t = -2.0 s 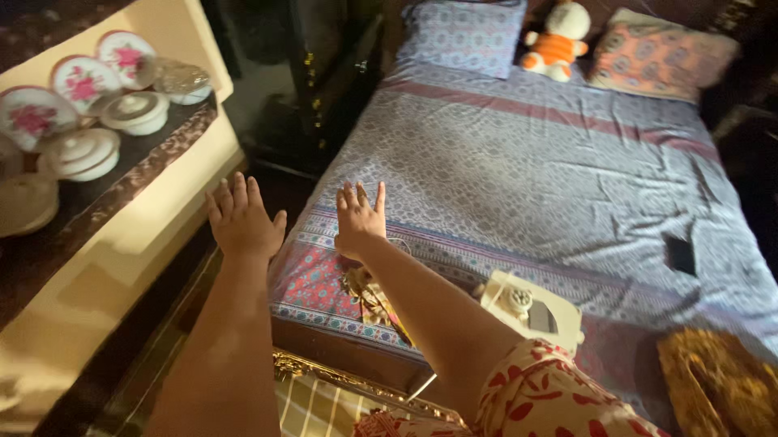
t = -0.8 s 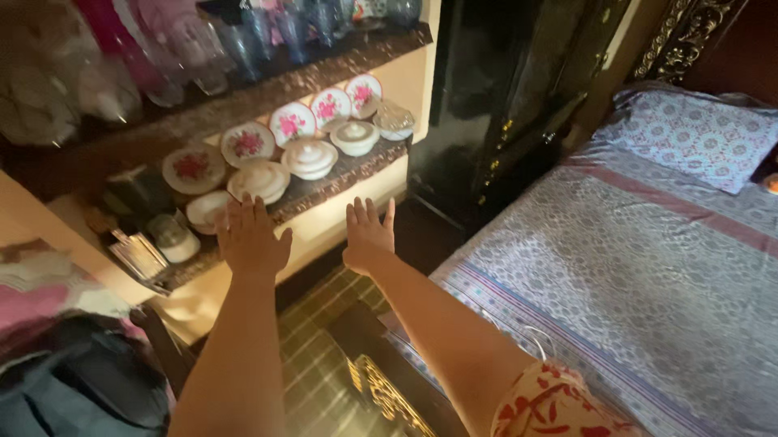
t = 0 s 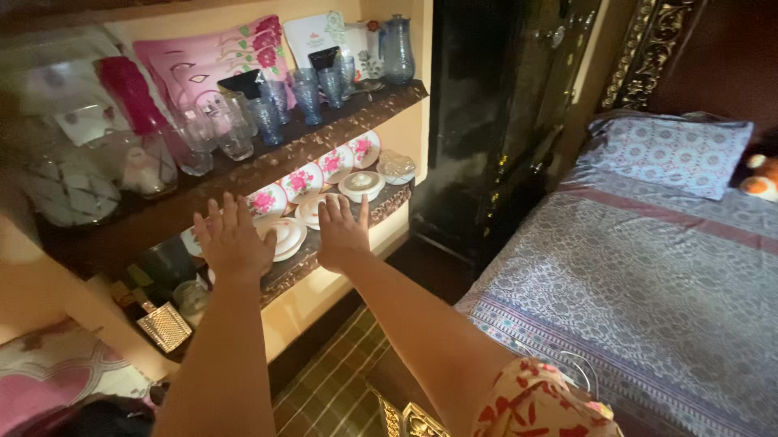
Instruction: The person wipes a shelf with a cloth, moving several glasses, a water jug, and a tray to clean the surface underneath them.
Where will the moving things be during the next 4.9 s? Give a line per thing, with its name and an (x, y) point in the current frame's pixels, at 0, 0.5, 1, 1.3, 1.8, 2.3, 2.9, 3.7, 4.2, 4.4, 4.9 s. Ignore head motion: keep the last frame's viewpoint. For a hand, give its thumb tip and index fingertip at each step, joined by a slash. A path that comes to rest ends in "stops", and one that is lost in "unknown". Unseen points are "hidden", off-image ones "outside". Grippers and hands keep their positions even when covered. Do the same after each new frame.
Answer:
left hand: (271, 233)/(238, 196) (283, 185)/(247, 144) (286, 160)/(254, 123) (286, 157)/(255, 120) (274, 155)/(246, 121) (263, 163)/(244, 129) (266, 158)/(250, 132) (279, 163)/(268, 137) (292, 151)/(282, 129) (293, 154)/(288, 127) (302, 148)/(299, 122)
right hand: (326, 244)/(324, 200) (331, 202)/(329, 159) (327, 178)/(323, 136) (321, 170)/(316, 132) (307, 168)/(300, 127) (282, 166)/(282, 125) (270, 164)/(276, 130) (280, 168)/(293, 136) (292, 163)/(304, 132) (299, 158)/(309, 133) (309, 152)/(312, 127)

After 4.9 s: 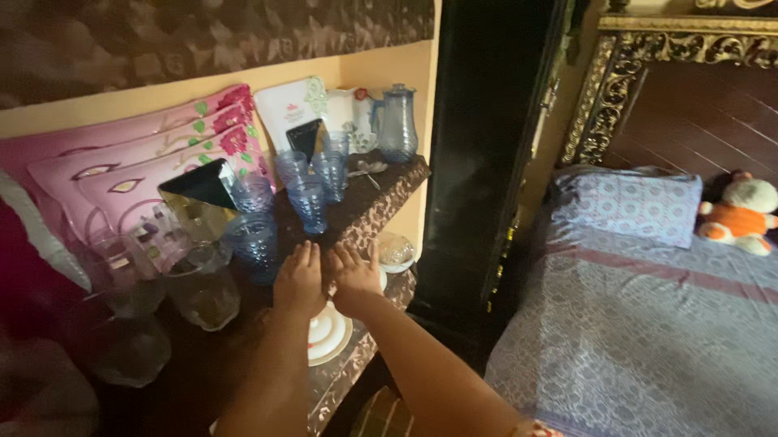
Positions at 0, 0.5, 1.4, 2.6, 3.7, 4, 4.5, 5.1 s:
left hand: (321, 281)/(312, 244) (322, 266)/(310, 225) (326, 267)/(301, 226) (329, 257)/(320, 222) (332, 266)/(325, 225) (333, 272)/(324, 228) (336, 260)/(317, 220) (329, 275)/(318, 235)
right hand: (337, 287)/(334, 249) (341, 275)/(325, 242) (336, 230)/(336, 190) (301, 232)/(329, 193) (305, 224)/(331, 201) (306, 224)/(328, 211) (325, 221)/(341, 210) (319, 233)/(327, 221)

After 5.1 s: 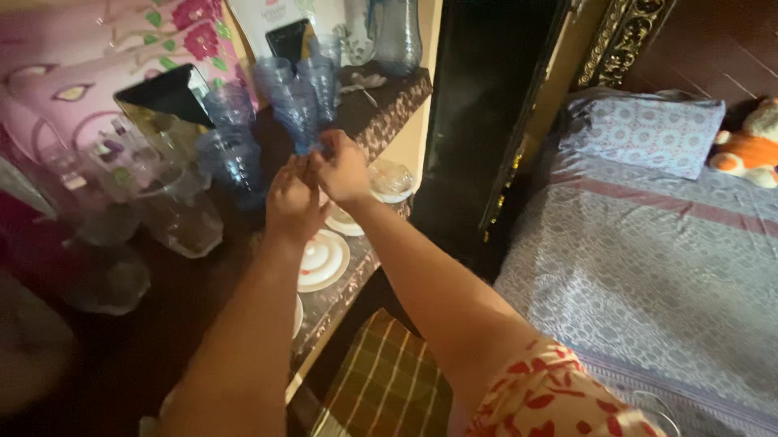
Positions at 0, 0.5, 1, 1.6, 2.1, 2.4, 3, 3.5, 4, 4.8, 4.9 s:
blue textured glass: (233, 165) (237, 163) (239, 164) (294, 157) (295, 163) (293, 162) (257, 150) (247, 145) (253, 155) stops
left hand: (327, 200)/(314, 153) (307, 229)/(298, 210) (306, 246)/(293, 229) (308, 229)/(290, 211) (306, 222)/(256, 153) (306, 223)/(252, 155) (288, 216)/(238, 172) (294, 216)/(249, 173) (295, 220)/(267, 174) (281, 290)/(246, 268) (272, 299)/(247, 282)
right hand: (315, 152)/(325, 138) (235, 184)/(268, 139) (233, 196)/(266, 150) (287, 185)/(318, 138) (289, 189)/(316, 142) (286, 187)/(313, 142) (257, 183)/(287, 130) (258, 181)/(280, 153) (280, 184)/(290, 157) (262, 246)/(282, 205) (250, 256)/(273, 210)

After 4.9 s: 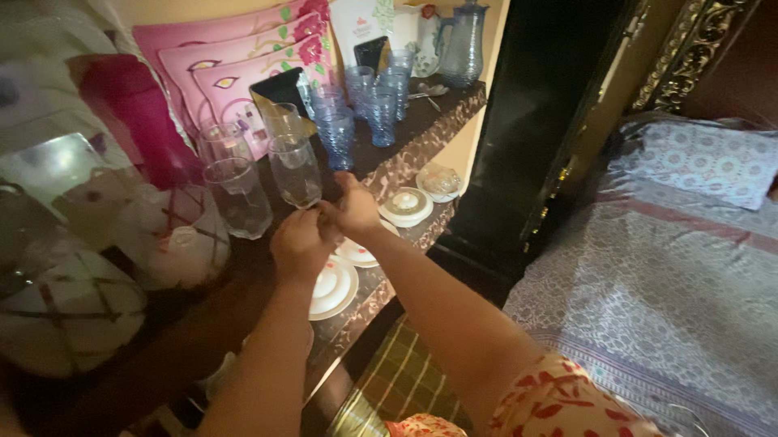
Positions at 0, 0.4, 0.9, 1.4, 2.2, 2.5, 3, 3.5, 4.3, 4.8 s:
clear faceted glass: (295, 174) (295, 174) (289, 174) (321, 155) (329, 164) (326, 162) (327, 148) (352, 74) (366, 40) (350, 74)
left hand: (338, 234)/(322, 218) (313, 233)/(309, 220) (305, 231)/(310, 218) (310, 201)/(299, 190) (333, 192)/(309, 159) (329, 192)/(307, 156) (334, 195)/(311, 157) (310, 146)/(316, 150) (350, 49)/(344, 41) (322, 73)/(334, 79)
right hand: (322, 207)/(341, 175) (302, 211)/(327, 173) (284, 197)/(308, 166) (314, 168)/(335, 142) (320, 185)/(346, 148) (315, 184)/(341, 145) (321, 174)/(337, 142) (358, 82)/(360, 74) (388, 44)/(368, 44) (385, 67)/(357, 69)

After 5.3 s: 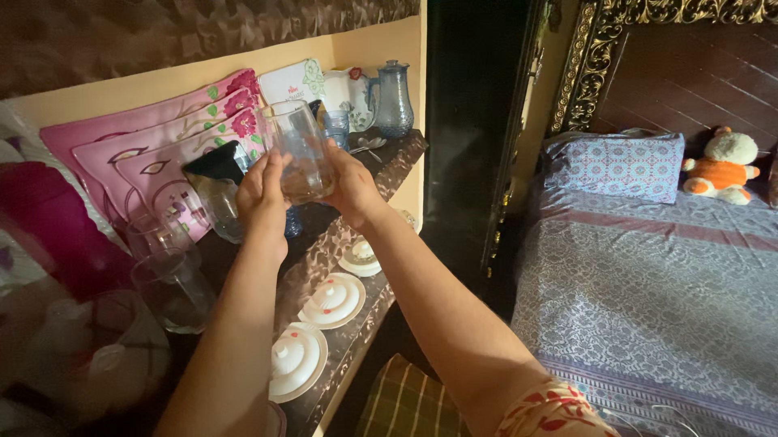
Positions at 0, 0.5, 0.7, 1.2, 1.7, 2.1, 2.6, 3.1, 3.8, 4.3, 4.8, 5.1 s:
clear faceted glass: (298, 152) (282, 172) (277, 185) (263, 229) (263, 228) (262, 226) (248, 227) stops
left hand: (274, 155)/(280, 149) (302, 192)/(271, 169) (299, 206)/(256, 184) (289, 244)/(246, 227) (291, 247)/(240, 229) (286, 247)/(242, 232) (273, 248)/(229, 240) (283, 289)/(268, 270) (288, 312)/(257, 279) (288, 296)/(262, 279) (287, 299)/(263, 281) (282, 300)/(261, 278)
right hand: (333, 143)/(307, 143) (319, 159)/(298, 166) (310, 185)/(296, 196) (299, 226)/(285, 232) (292, 237)/(290, 230) (289, 267)/(292, 245) (294, 301)/(287, 249) (287, 277)/(281, 249) (283, 286)/(291, 246) (287, 288)/(291, 247) (286, 297)/(289, 257) (293, 304)/(293, 251)

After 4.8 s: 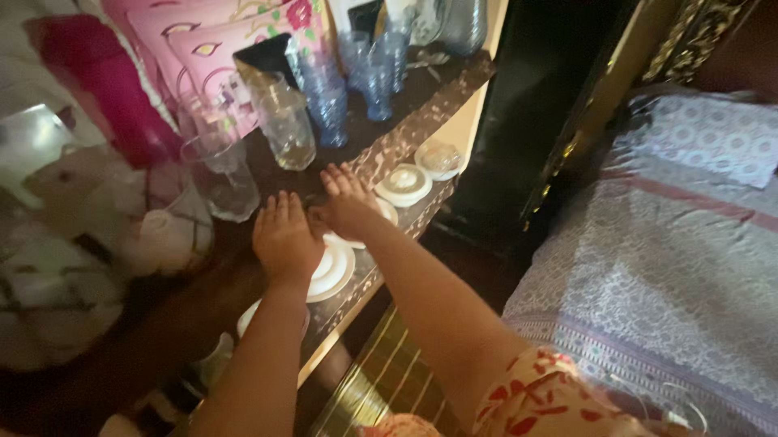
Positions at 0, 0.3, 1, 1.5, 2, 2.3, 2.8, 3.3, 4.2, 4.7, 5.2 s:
left hand: (312, 215)/(291, 193) (306, 215)/(290, 190) (364, 230)/(359, 193) (421, 300)/(424, 268) (491, 363)/(499, 318) (529, 381)/(538, 337) (608, 420)/(618, 375) outside/(657, 405) (623, 436)/(630, 399) (611, 436)/(620, 396) outside/(616, 402)
right hand: (312, 214)/(321, 176) (317, 223)/(325, 170) (394, 234)/(397, 199) (458, 317)/(470, 281) (535, 388)/(548, 358) (575, 405)/(587, 382) outside/(662, 436) outside outside outside outside

